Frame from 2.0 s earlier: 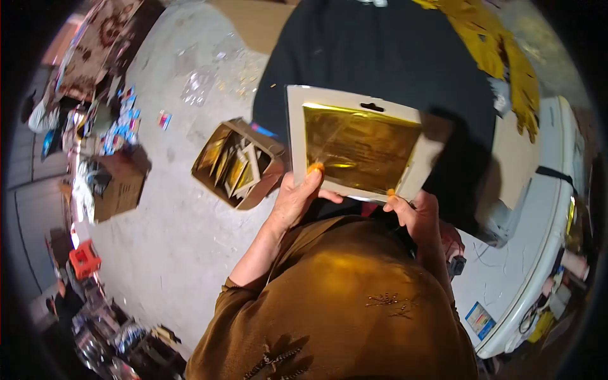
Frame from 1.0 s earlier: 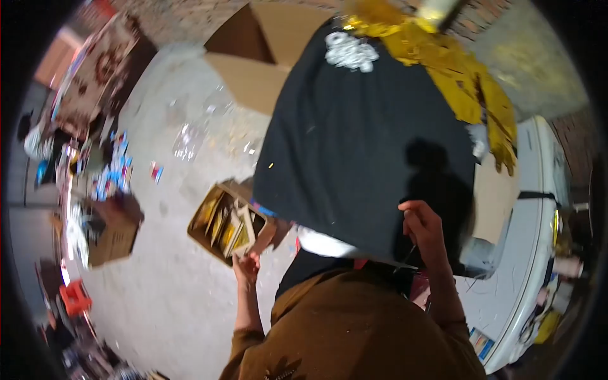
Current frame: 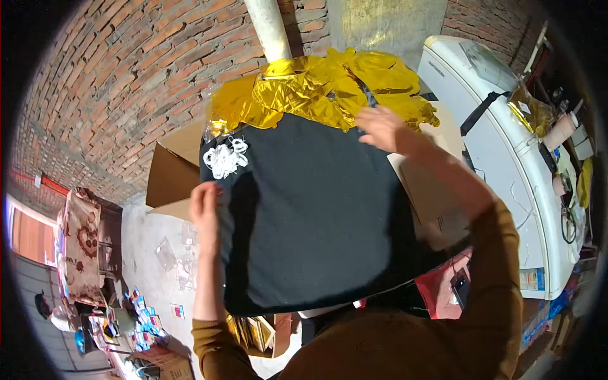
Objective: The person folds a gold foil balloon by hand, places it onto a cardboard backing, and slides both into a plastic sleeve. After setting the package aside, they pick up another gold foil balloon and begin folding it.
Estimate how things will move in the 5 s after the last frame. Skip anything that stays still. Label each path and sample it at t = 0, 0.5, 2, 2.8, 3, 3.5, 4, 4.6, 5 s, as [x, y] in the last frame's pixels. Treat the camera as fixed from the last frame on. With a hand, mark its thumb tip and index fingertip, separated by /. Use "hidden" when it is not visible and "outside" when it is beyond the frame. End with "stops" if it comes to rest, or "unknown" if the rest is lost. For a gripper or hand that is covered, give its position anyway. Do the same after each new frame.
gold foil letter A balloon: [306, 95] [307, 93] [306, 88] [308, 84] [307, 84] [340, 23] outside [302, 184] [316, 220]
left hand: [209, 189]/[213, 187] [323, 141]/[321, 133] [313, 110]/[298, 93] [330, 119]/[325, 107] unknown
right hand: [365, 137]/[359, 123] [350, 122]/[349, 123] [340, 111]/[343, 109] [339, 97]/[345, 100] [336, 97]/[343, 97] outside outside [337, 247]/[324, 236] [335, 302]/[328, 287]

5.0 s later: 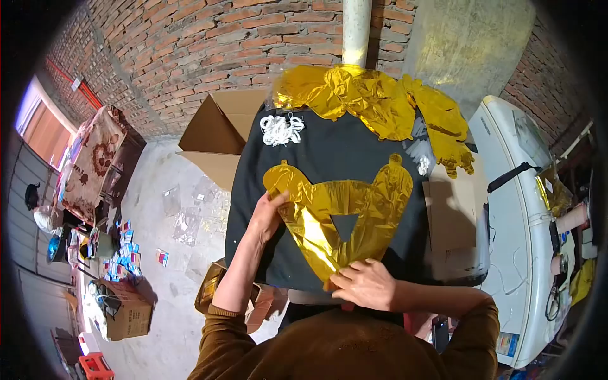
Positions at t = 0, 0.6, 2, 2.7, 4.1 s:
left hand: [281, 189]/[289, 183] [297, 140]/[292, 116] [330, 125]/[330, 110] [419, 128]/[416, 124] [438, 83]/[444, 90]
right hand: [338, 290]/[337, 275] [330, 119]/[337, 115] [430, 124]/[441, 127] [441, 116]/[446, 114] [440, 121]/[439, 118]

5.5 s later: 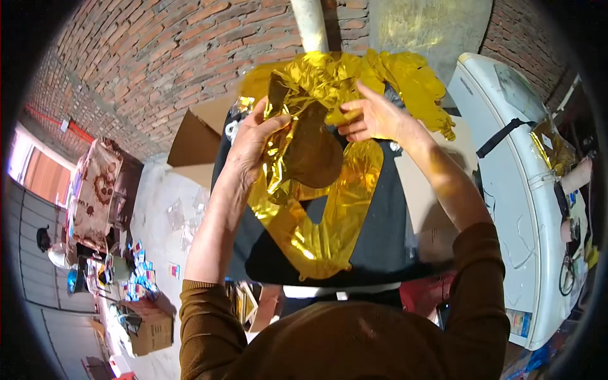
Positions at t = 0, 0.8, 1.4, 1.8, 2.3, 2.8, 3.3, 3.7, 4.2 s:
crinkled gold foil balloon: [304, 128] [300, 207] [319, 205] [321, 206] [318, 211] [312, 214] [320, 215] stops
left hand: [288, 118]/[284, 98] [285, 240]/[291, 232] [301, 240]/[300, 232] [301, 252]/[289, 232] [294, 246]/[291, 232] [289, 261]/[280, 242] [309, 279]/[308, 274] [312, 280]/[310, 275] [310, 274]/[305, 270]
right hand: [354, 84]/[341, 108] [323, 96]/[322, 98] [341, 121]/[338, 113] [344, 122]/[339, 113] [327, 260]/[316, 245] [322, 275]/[321, 270] [330, 280]/[327, 272] [330, 279]/[329, 272] [331, 273]/[332, 270]

